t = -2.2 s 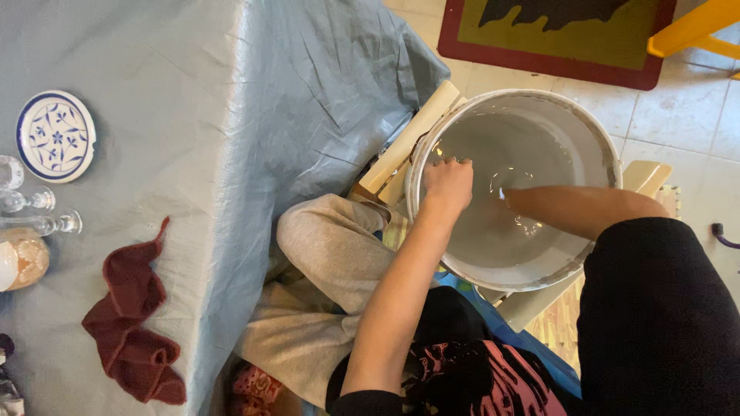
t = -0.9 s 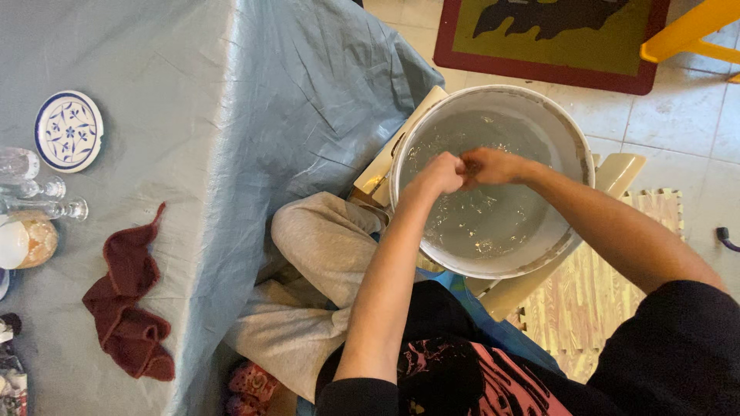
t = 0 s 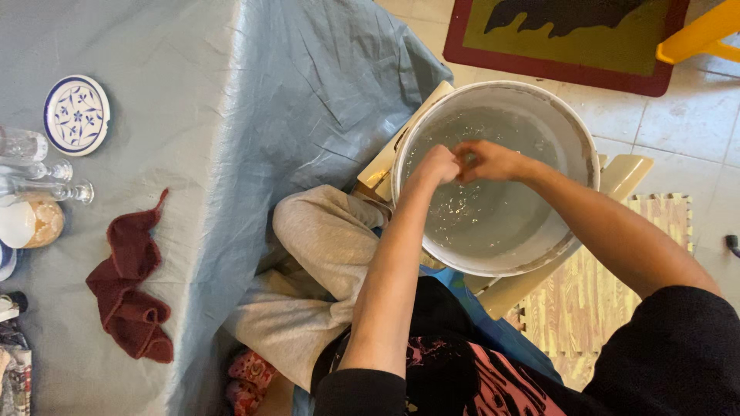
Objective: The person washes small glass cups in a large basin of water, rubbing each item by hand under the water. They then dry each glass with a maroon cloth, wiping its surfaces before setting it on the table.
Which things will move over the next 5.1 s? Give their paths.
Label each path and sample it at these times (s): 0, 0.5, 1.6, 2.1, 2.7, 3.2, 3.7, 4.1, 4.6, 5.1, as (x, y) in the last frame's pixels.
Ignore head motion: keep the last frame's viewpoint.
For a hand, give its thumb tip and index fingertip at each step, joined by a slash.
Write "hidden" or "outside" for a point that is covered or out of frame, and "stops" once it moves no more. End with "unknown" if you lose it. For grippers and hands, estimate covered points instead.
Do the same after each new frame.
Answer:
left hand: (458, 168)/(452, 162) (443, 176)/(439, 165) (452, 169)/(442, 157) (455, 169)/(447, 160) (470, 170)/(458, 169) (469, 152)/(461, 153) (476, 153)/(469, 149) (475, 158)/(469, 151) (453, 181)/(443, 173) (456, 181)/(435, 162)
right hand: (464, 183)/(453, 163) (478, 185)/(464, 161) (476, 174)/(462, 146) (465, 190)/(459, 162) (459, 183)/(457, 172) (455, 168)/(458, 157) (461, 158)/(460, 151) (465, 163)/(463, 156) (454, 194)/(454, 184) (458, 192)/(461, 188)

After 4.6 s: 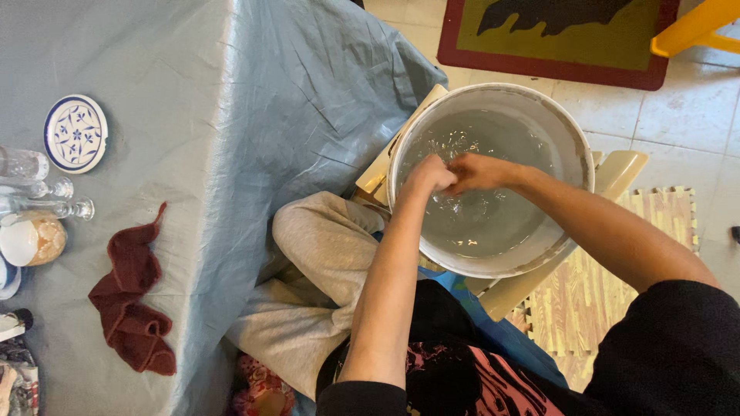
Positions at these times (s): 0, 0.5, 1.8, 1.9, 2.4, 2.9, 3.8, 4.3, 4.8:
left hand: (450, 181)/(440, 174) (452, 182)/(431, 163) (437, 196)/(439, 171) (432, 191)/(440, 163) (434, 192)/(438, 180) (446, 191)/(445, 177) (450, 177)/(446, 146) (449, 172)/(448, 161) (475, 178)/(459, 145)
right hand: (451, 195)/(450, 185) (455, 193)/(458, 188) (458, 175)/(461, 167) (453, 179)/(453, 163) (457, 185)/(454, 175) (465, 184)/(472, 182) (466, 163)/(457, 149) (457, 169)/(445, 147) (462, 163)/(470, 154)

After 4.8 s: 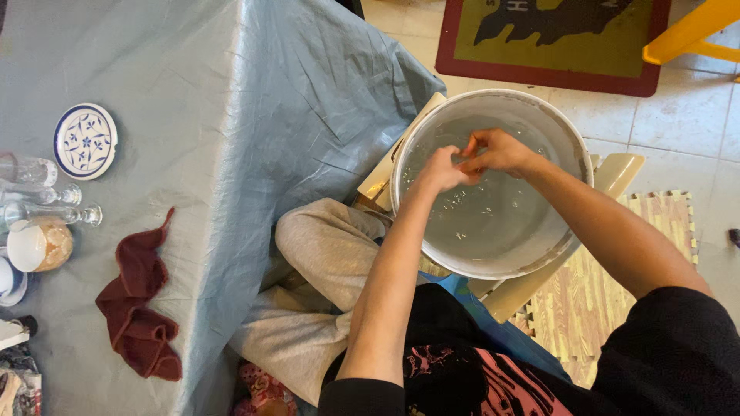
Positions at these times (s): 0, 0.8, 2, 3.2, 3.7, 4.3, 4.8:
small clear stemmed glass: hidden hidden hidden (518, 137) (496, 152) (486, 152) (477, 153)
left hand: (475, 183)/(458, 151) (450, 185)/(447, 169) (450, 195)/(460, 187) (440, 202)/(445, 196) (437, 204)/(442, 198) (437, 200)/(443, 187) (437, 195)/(449, 185)
right hand: (461, 168)/(469, 159) (459, 177)/(455, 173) (453, 169)/(456, 184) (508, 162)/(503, 153) (486, 176)/(491, 159) (499, 177)/(506, 162) (482, 172)/(494, 150)

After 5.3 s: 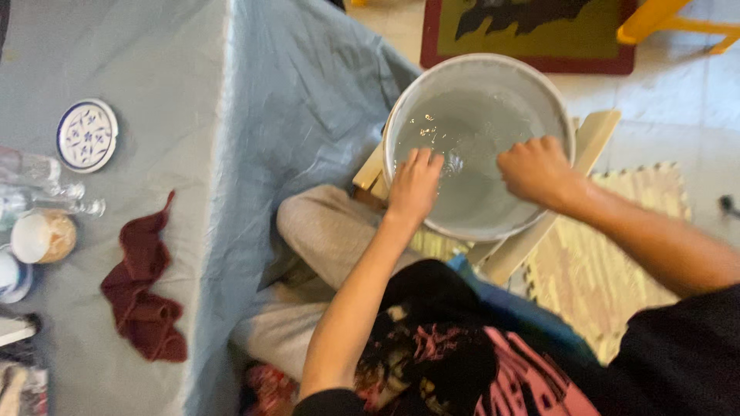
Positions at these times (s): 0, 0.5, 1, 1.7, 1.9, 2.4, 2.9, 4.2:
small clear stemmed glass: (472, 123) (485, 116) (465, 126) (481, 127) (485, 127) (495, 127) (469, 73) hidden
left hand: (430, 179)/(435, 170) (428, 182)/(437, 168) (428, 182)/(433, 174) (434, 179)/(437, 167) (434, 179)/(439, 173) (442, 183)/(456, 167) (254, 179)/(239, 155) (133, 199)/(92, 154)
right hand: (500, 179)/(507, 167) (482, 135)/(492, 93) (469, 144)/(470, 109) (500, 166)/(495, 140) (487, 140)/(488, 106) (503, 141)/(497, 118) (456, 92)/(450, 68) (214, 232)/(197, 224)

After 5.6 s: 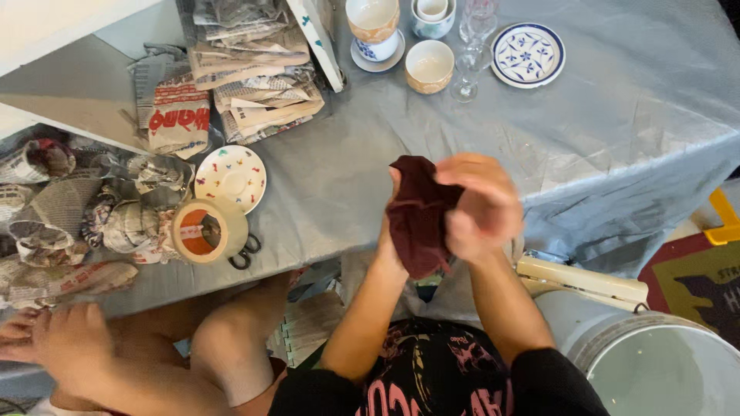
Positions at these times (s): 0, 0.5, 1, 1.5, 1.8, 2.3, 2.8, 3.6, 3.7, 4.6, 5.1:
maroon cloth: (421, 215) (407, 220) (434, 204) (429, 214) (429, 209) (425, 226) (450, 242) (417, 218) (414, 220) (446, 244) (448, 258)
small clear stemmed glass: hidden hidden hidden hidden hidden hidden hidden (409, 211) (409, 215) (445, 224) (445, 238)
left hand: (452, 214)/(454, 191) (462, 218)/(453, 186) (381, 174)/(422, 157) (384, 160)/(427, 159) (390, 171)/(430, 172) (404, 177)/(413, 187) (404, 224)/(404, 224) (389, 196)/(405, 175) (389, 204)/(404, 184) (437, 235)/(451, 217) (435, 254)/(442, 210)
right hand: (452, 206)/(469, 175) (593, 230)/(497, 160) (502, 207)/(488, 169) (469, 226)/(458, 220) (438, 249)/(445, 231) (437, 250)/(440, 239) (473, 246)/(471, 239) (441, 251)/(446, 227) (436, 258)/(443, 230) (449, 255)/(455, 224) (469, 250)/(444, 245)

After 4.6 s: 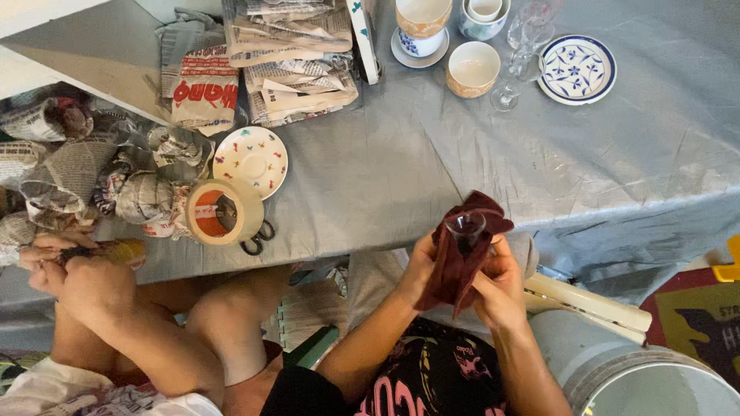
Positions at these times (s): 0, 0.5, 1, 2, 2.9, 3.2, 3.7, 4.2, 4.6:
maroon cloth: (464, 254) (463, 267) (449, 244) (441, 245) (425, 241) (430, 225) (401, 213) (394, 208) (397, 203)
small clear stemmed glass: (465, 233) (461, 247) (454, 229) (430, 222) (435, 220) (453, 230) (494, 225) (467, 240) (450, 252)
left hand: (455, 244)/(471, 228) (451, 264)/(464, 219) (443, 236)/(440, 210) (425, 221)/(435, 203) (419, 217)/(424, 220) (428, 213)/(430, 204) (373, 208)/(395, 193) (354, 189)/(336, 187) (380, 214)/(372, 196)
right hand: (466, 267)/(475, 235) (483, 261)/(457, 253) (454, 261)/(462, 249) (466, 261)/(464, 256) (440, 246)/(456, 221) (434, 240)/(451, 218) (482, 226)/(492, 202) (448, 252)/(465, 220) (438, 264)/(450, 239)

